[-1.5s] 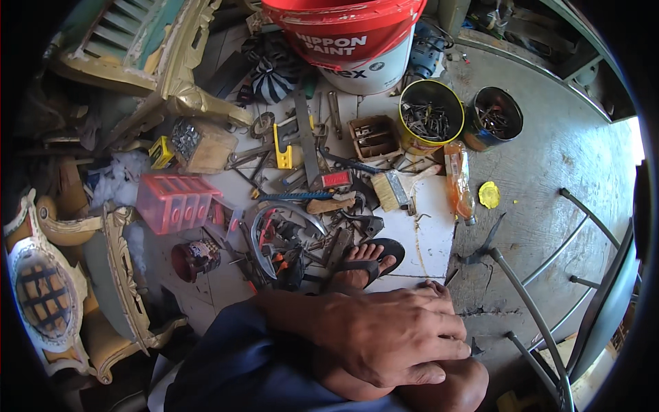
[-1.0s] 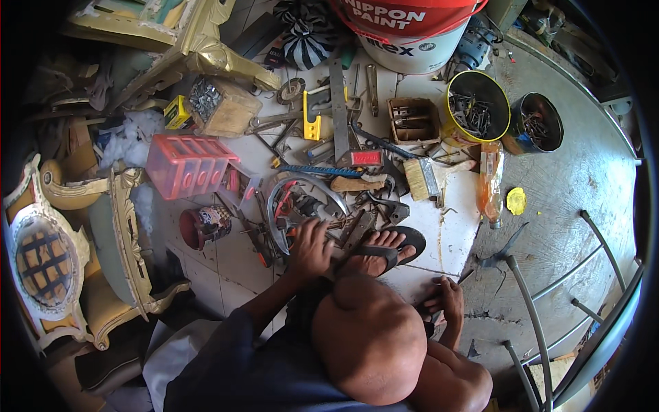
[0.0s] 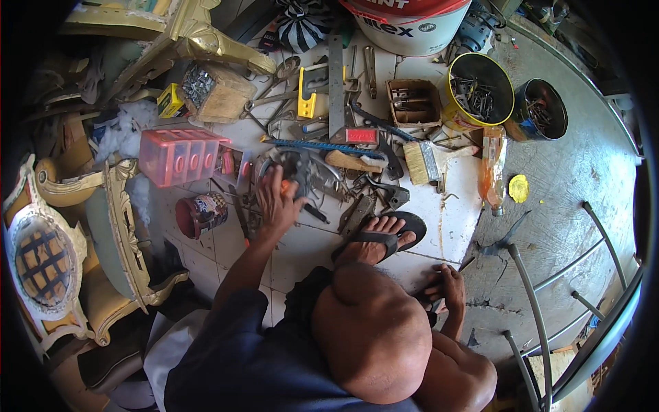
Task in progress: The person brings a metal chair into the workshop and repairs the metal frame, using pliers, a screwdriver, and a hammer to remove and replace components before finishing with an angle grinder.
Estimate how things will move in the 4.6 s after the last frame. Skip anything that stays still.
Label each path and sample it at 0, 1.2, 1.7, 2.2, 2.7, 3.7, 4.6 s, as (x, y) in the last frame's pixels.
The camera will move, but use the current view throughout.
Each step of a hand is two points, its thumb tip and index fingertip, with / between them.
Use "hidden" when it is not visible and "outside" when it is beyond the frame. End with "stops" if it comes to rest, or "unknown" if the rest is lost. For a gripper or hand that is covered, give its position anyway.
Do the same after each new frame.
metal folding chair with black seat: (583, 321) (583, 321) (583, 321) (591, 295) (584, 292) (553, 231) (554, 228)
orange-handled pliers: (287, 187) (468, 257) (529, 401) hidden hidden (452, 342) (464, 340)
left hand: (308, 201)/(294, 177) (472, 242)/(471, 221) (604, 233)/(592, 228) unknown
right hand: (446, 264)/(435, 269) (427, 263)/(455, 222) (515, 380)/(522, 387) unknown

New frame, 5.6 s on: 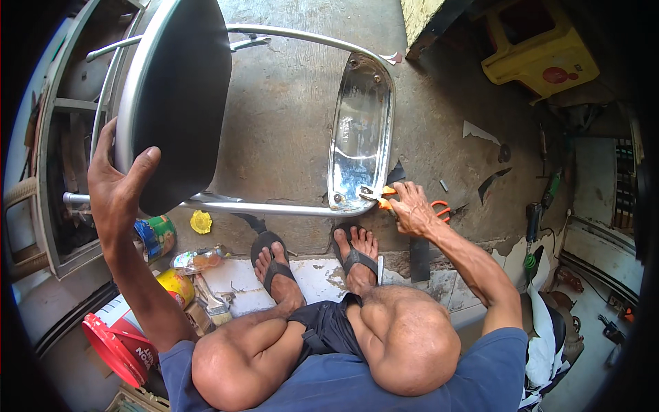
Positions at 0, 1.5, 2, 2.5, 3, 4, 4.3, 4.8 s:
metal folding chair with black seat: (229, 122) (232, 124) (227, 124) (220, 128) (223, 130) (232, 127) (229, 131) (219, 132)
orange-handled pliers: (383, 197) (383, 206) (375, 212) (379, 219) (386, 210) (372, 221) stops
left hand: (154, 147)/(133, 117) (167, 153)/(143, 120) (169, 159)/(143, 122) (173, 167)/(148, 126) (171, 169)/(144, 129) (174, 170)/(146, 133) (179, 171)/(153, 132) (183, 172)/(158, 131)
right hand: (400, 220)/(395, 205) (398, 232)/(394, 209) (370, 238)/(389, 224) (375, 246)/(392, 231) (406, 225)/(394, 209) (374, 244)/(380, 227) (368, 253)/(381, 236) (373, 253)/(381, 231)

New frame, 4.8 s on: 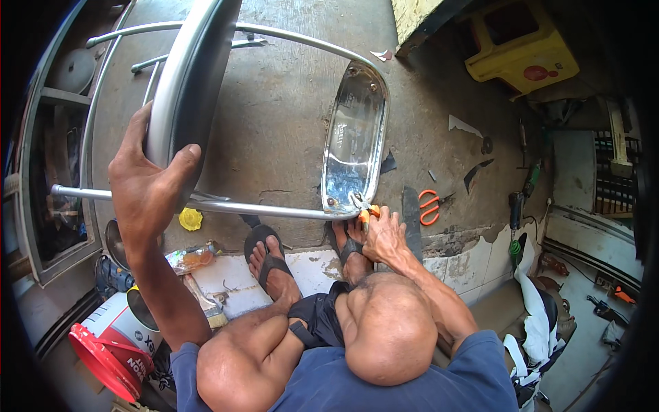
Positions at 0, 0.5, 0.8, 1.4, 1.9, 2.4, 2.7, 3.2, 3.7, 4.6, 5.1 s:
metal folding chair with black seat: (221, 115) (236, 114) (229, 118) (212, 129) (215, 121) (218, 138) (213, 139) (212, 135) (219, 133) (209, 136) (214, 129)
orange-handled pliers: (366, 211) (373, 197) (372, 204) (346, 215) (352, 194) (385, 163) (374, 137) (371, 132) (375, 119) (357, 112) (353, 112)
left hand: (191, 148)/(161, 108) (187, 151)/(157, 105) (187, 150)/(157, 106) (189, 151)/(159, 105) (188, 151)/(158, 104) (114, 200)/(87, 157) (115, 213)/(86, 170) (129, 216)/(98, 171) (147, 213)/(115, 170) (153, 219)/(120, 170) (161, 219)/(127, 173)
right hand: (368, 242)/(374, 220) (395, 215)/(382, 199) (379, 232)/(375, 208) (358, 243)/(357, 222) (377, 198)/(356, 189) (399, 186)/(391, 162) (384, 151)/(383, 137) (384, 144)/(378, 128) (389, 119)/(377, 113) (371, 121)/(361, 103) (367, 122)/(363, 107)

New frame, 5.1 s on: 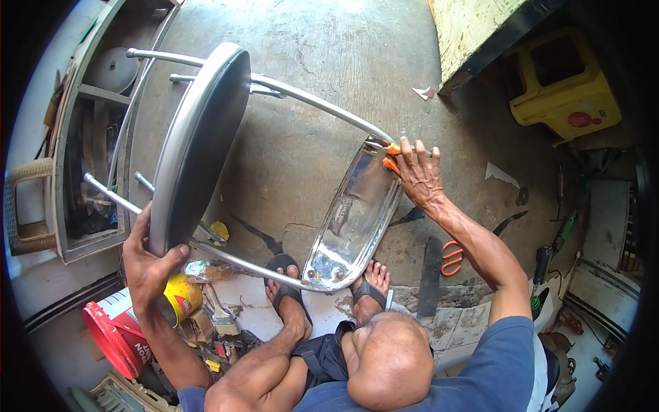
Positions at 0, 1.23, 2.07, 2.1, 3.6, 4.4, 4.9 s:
metal folding chair with black seat: (242, 170) (245, 167) (249, 168) (247, 168) (247, 170) (261, 167) (248, 170)
orange-handled pliers: (390, 154) (418, 151) (374, 177) (374, 178) (380, 173) (437, 214) (437, 214)
left hand: (184, 250)/(157, 199) (188, 252)/(166, 200) (200, 250)/(178, 204) (200, 251)/(179, 206) (204, 250)/(188, 205) (175, 207)/(165, 154) (180, 213)/(169, 156)
right hand: (403, 166)/(401, 150) (425, 174)/(419, 150) (364, 191)/(359, 178) (366, 194)/(361, 180) (388, 194)/(391, 186) (409, 256)/(415, 243) (377, 268)/(384, 255)

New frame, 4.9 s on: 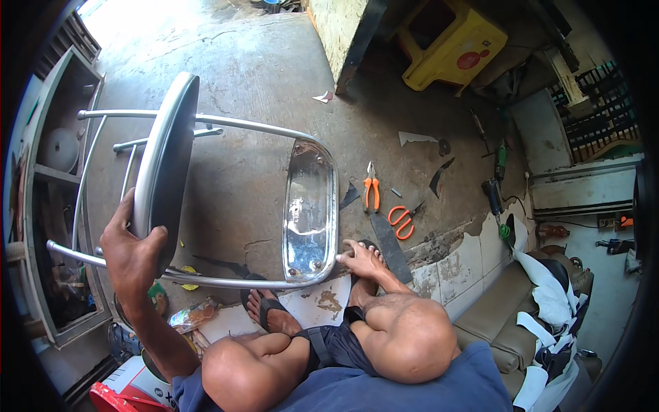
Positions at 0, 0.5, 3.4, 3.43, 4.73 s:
metal folding chair with black seat: (201, 196) (211, 149) (105, 125) stops
left hand: (155, 228)/(137, 188) (49, 201)/(52, 151) unknown
right hand: (342, 257)/(344, 245) (409, 180)/(409, 162) (428, 314)/(422, 310) (435, 324)/(429, 321) (583, 148)/(577, 147)

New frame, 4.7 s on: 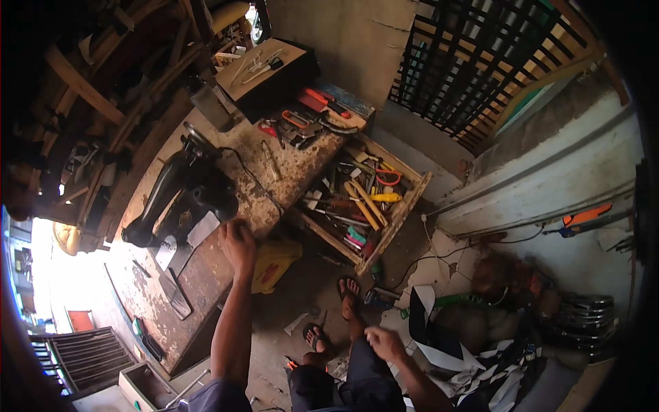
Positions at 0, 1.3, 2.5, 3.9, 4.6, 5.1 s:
metal folding chair with black seat: (185, 393) (185, 393) (185, 393) (207, 396) (206, 396) (218, 408)
claw hammer with orange and black handle: (327, 102) (369, 216) (267, 410) outside outside outside
yellow-handled screwdriver: (377, 198) (377, 198) (288, 370) outside outside outside
left hand: (244, 228)/(239, 223) (292, 257)/(287, 253) outside/(283, 407) outside outside outside
right hand: (371, 335)/(370, 330) (375, 265)/(376, 247) (300, 386)/(293, 373) outside outside outside

